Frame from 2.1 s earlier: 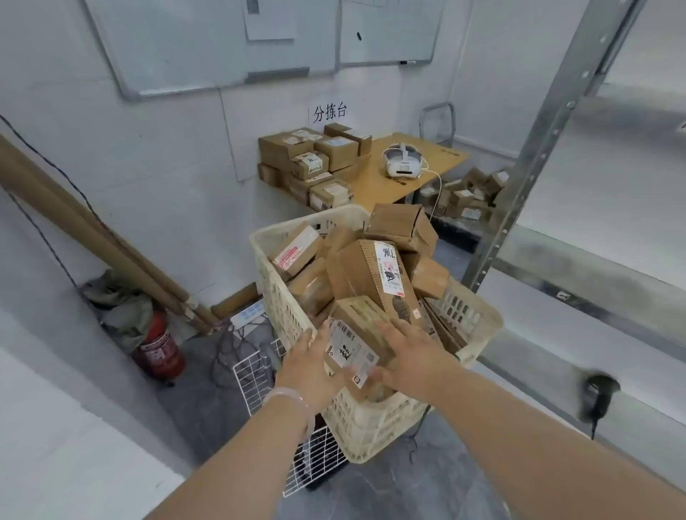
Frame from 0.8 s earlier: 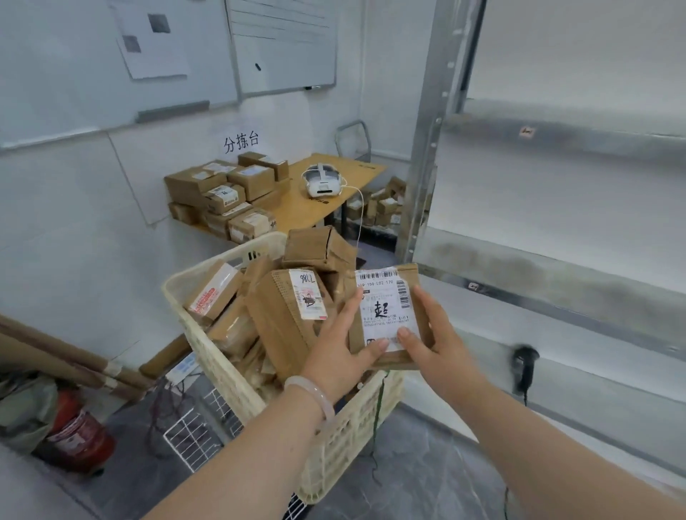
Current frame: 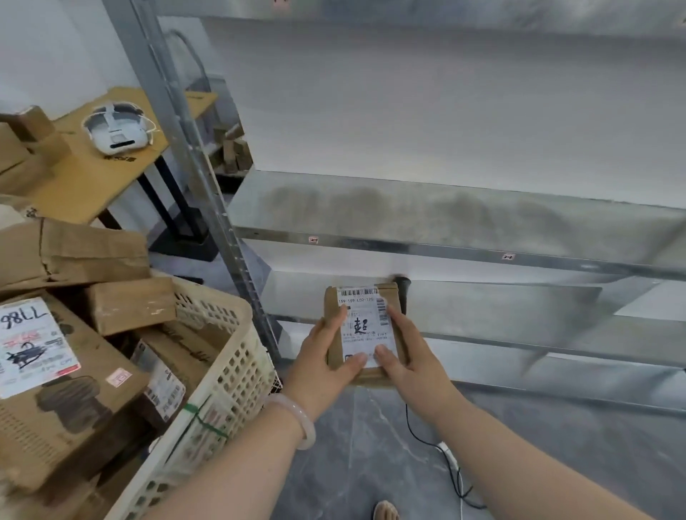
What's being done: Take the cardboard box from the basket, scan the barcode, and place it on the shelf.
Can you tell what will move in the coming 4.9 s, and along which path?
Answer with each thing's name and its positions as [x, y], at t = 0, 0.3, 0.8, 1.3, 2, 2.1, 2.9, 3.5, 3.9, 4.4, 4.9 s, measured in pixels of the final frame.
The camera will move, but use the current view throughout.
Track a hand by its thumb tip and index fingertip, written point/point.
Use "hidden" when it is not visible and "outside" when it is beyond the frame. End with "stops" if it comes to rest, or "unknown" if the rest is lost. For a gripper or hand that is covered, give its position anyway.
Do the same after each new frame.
small cardboard box with handwritten character on label: [363, 331] [377, 320] [362, 309] [355, 306] [359, 312] [360, 311] [380, 259] [380, 189] [382, 181] [383, 178] [347, 203]
black corded barcode scanner: [401, 287] [401, 287] [401, 287] [399, 289] [398, 293] [399, 291] [456, 237] [488, 166] [507, 137] [502, 137] [440, 176]
left hand: [365, 354]/[349, 305] [380, 335]/[361, 294] [363, 315]/[351, 289] [353, 313]/[344, 289] [358, 319]/[345, 292] [357, 320]/[346, 291] [384, 276]/[355, 227] [384, 212]/[353, 143] [385, 201]/[353, 133] [387, 198]/[353, 131] [344, 211]/[309, 160]
right hand: [375, 344]/[387, 303] [385, 327]/[394, 298] [374, 306]/[380, 289] [391, 285]/[403, 270] [396, 300]/[399, 278] [398, 300]/[402, 276] [457, 252]/[472, 208] [487, 186]/[521, 120] [499, 163]/[553, 80] [496, 161]/[546, 79] [428, 194]/[461, 134]

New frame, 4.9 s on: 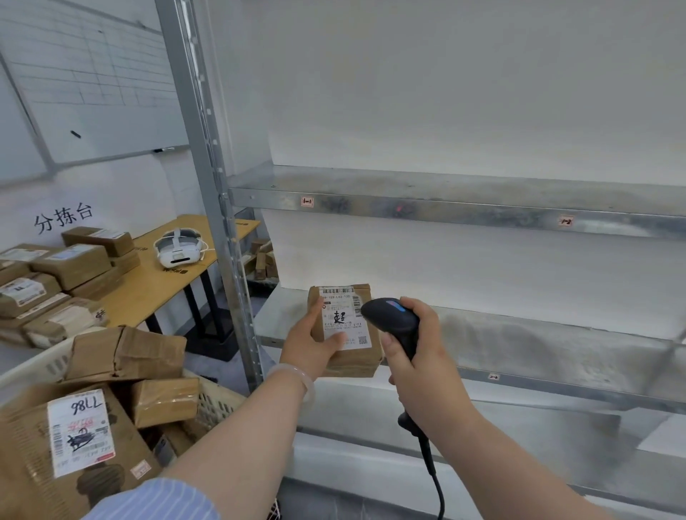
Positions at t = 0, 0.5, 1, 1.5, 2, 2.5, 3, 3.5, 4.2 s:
small cardboard box with handwritten character on label: [344, 327] [299, 314] [302, 308] [300, 297] [299, 288] stops
large printed cardboard box marked 7786: [80, 456] [80, 456] [80, 456] [80, 456] [80, 456] [80, 456] [99, 471] [96, 472] [63, 468]
black corded barcode scanner: [394, 322] [323, 300] [323, 301] [324, 287] [320, 292] [241, 318] [167, 366] [133, 389] [87, 412]
left hand: [340, 334]/[318, 296] [293, 313]/[283, 288] [297, 304]/[288, 284] [307, 299]/[285, 284] [305, 297]/[283, 279] [220, 337]/[196, 320] [86, 456]/[40, 431] [89, 480]/[15, 431] [41, 493]/outside
right hand: [384, 335]/[396, 304] [318, 309]/[325, 288] [320, 311]/[324, 291] [321, 297]/[324, 278] [317, 303]/[321, 283] [237, 333]/[238, 307] [167, 382]/[162, 354] [131, 404]/[133, 371] [87, 432]/[78, 395]

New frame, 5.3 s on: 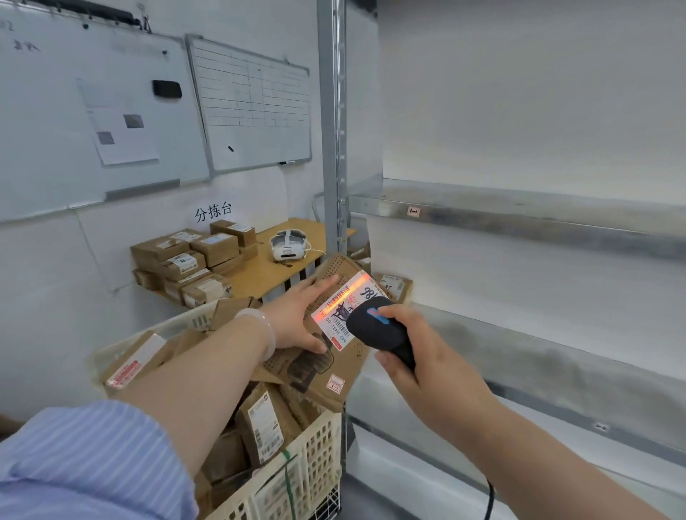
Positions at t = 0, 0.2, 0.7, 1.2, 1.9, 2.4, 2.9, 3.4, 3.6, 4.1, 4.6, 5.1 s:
large printed cardboard box marked 7786: [330, 332] [339, 330] [378, 347] [423, 353] [430, 332] [427, 320] [424, 314] stops
worn cardboard box with 2-4 sticker: [234, 312] [234, 312] [234, 312] [234, 312] [234, 312] [234, 312] [234, 312] [234, 312] [234, 312] [251, 321] [249, 335] [240, 335]
black corded barcode scanner: [382, 327] [394, 325] [442, 333] [467, 329] [456, 308] [450, 303] [447, 300] [361, 313] [326, 321] [272, 297] [263, 291] [251, 297]
left hand: [327, 349]/[336, 272] [337, 347]/[347, 271] [386, 359]/[377, 291] [424, 345]/[408, 301] [429, 314]/[412, 290] [425, 318]/[413, 288] [418, 311]/[406, 291] [340, 329]/[324, 310] [296, 343]/[279, 323] [240, 304]/[227, 291] [232, 297]/[232, 305] [228, 325]/[231, 307]
right hand: [377, 355]/[377, 315] [389, 353]/[389, 314] [436, 356]/[442, 320] [461, 339]/[472, 319] [452, 316]/[460, 300] [445, 310]/[454, 295] [443, 310]/[451, 292] [359, 326]/[361, 306] [325, 336]/[324, 313] [270, 307]/[273, 287] [259, 297]/[267, 282] [249, 306]/[254, 286]

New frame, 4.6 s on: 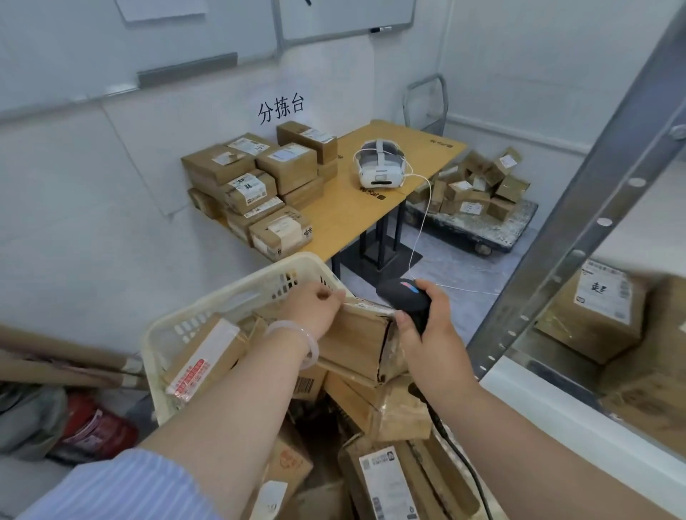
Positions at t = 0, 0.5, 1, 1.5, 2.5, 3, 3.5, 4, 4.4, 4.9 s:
worn cardboard box with 2-4 sticker: [359, 340] [353, 350] [394, 339] [572, 395] outside outside outside outside outside outside
black corded barcode scanner: [406, 300] [397, 324] [479, 375] outside hidden hidden hidden outside outside outside
left hand: [340, 287]/[339, 299] [346, 356]/[345, 314] [390, 398]/[365, 304] [606, 508]/[581, 379] outside outside outside outside outside outside
right hand: [400, 311]/[416, 283] [390, 339]/[405, 306] [462, 397]/[497, 361] outside unknown

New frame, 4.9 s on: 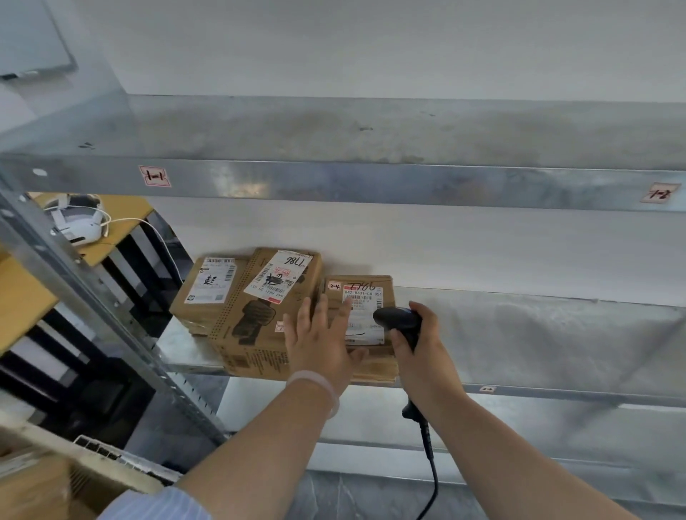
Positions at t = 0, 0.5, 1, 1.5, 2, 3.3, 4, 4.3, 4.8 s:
long cardboard box marked 7022: outside outside outside [12, 499] [65, 488] [68, 498] [242, 426] [268, 400] [296, 365]
black corded barcode scanner: [400, 323] [385, 310] [178, 381] outside outside [39, 515] outside outside outside
left hand: [366, 339]/[345, 289] [349, 326]/[322, 279] [166, 409]/[113, 369] outside outside outside outside/[129, 471] outside/[155, 446] [260, 502]/[203, 394]
right hand: [395, 329]/[409, 303] [380, 327]/[390, 296] [180, 406]/[173, 364] outside outside outside/[42, 482] outside outside outside

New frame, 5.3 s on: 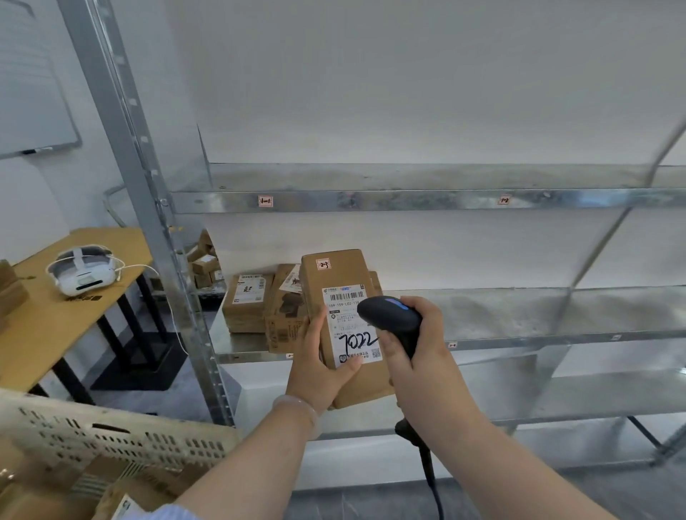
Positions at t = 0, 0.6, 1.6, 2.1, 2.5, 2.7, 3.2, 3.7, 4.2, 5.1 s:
long cardboard box marked 7022: [347, 326] [407, 335] [405, 340] [394, 322] [394, 318] [399, 315] [399, 315] hidden hidden hidden
flat cardboard box with white barcode label: [131, 502] [131, 502] [131, 502] [131, 502] [131, 502] [131, 502] [131, 502] outside outside [127, 411]
black corded barcode scanner: [392, 319] [457, 329] [453, 311] [436, 304] [437, 293] [400, 293] [240, 371] [156, 461] [155, 486] [177, 372]
left hand: [359, 357]/[324, 304] [407, 351]/[381, 296] [445, 334]/[406, 307] [421, 329]/[398, 296] [414, 324]/[393, 298] [377, 320]/[355, 299] [214, 410]/[172, 394] outside outside [148, 458]/[76, 408]
right hand: [383, 332]/[396, 306] [449, 337]/[465, 314] [450, 317]/[458, 300] [432, 308]/[438, 291] [434, 304]/[439, 282] [400, 305]/[402, 281] [244, 387]/[236, 357] [155, 478]/[153, 442] [149, 500]/[149, 464] [173, 384]/[178, 352]

